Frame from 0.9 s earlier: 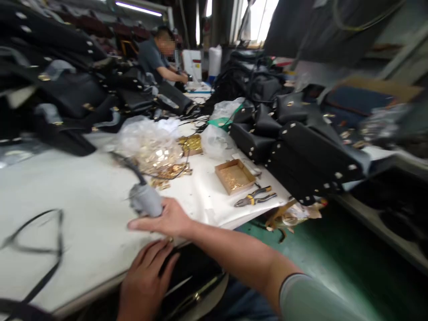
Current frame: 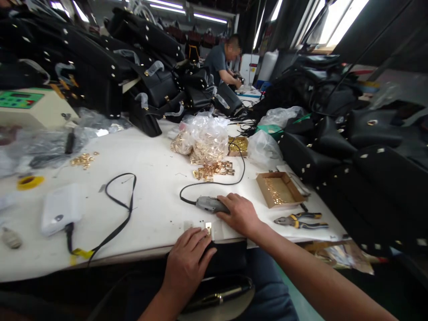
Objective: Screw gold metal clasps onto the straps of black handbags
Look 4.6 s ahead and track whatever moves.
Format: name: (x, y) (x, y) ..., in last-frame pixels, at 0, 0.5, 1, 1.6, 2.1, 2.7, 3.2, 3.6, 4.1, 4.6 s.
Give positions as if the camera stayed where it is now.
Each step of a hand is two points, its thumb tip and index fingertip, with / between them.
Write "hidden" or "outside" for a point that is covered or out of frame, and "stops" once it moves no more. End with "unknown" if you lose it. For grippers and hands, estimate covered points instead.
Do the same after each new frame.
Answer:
gray electric screwdriver: (213, 205) (221, 206) (221, 206) (221, 206) (221, 206) (250, 171) (274, 167) (276, 167) (265, 168) (260, 173)
right hand: (219, 215)/(217, 199) (274, 195)/(267, 186) (265, 183)/(262, 184) (258, 185)/(257, 187) (245, 189)/(241, 182) (253, 167)/(248, 173) (258, 167)/(262, 174) (261, 166)/(265, 173) (250, 167)/(252, 173) (244, 171)/(248, 179)

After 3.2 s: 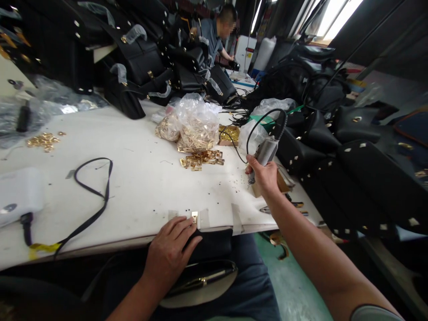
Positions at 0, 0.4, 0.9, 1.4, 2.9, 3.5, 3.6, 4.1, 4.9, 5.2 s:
gray electric screwdriver: (263, 157) (265, 158) (254, 158) (250, 162) (216, 187) (218, 187) (218, 187) (224, 192) stops
black handbag with gold clasp: (206, 259) (207, 257) (206, 256) (205, 260) (198, 269) stops
right hand: (248, 156)/(251, 164) (250, 156)/(254, 163) (239, 156)/(241, 163) (233, 159)/(236, 168) (196, 186)/(204, 197) (200, 186)/(207, 198) (199, 186)/(206, 198) (207, 188)/(213, 196) stops

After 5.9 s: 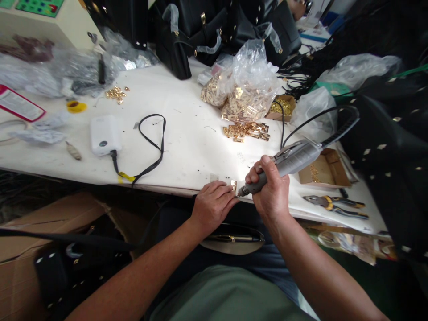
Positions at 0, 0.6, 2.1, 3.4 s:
gray electric screwdriver: (284, 162) (285, 159) (272, 169) (252, 163)
right hand: (264, 156)/(265, 168) (257, 154)/(260, 164) (238, 170)/(243, 183) (225, 174)/(231, 177)

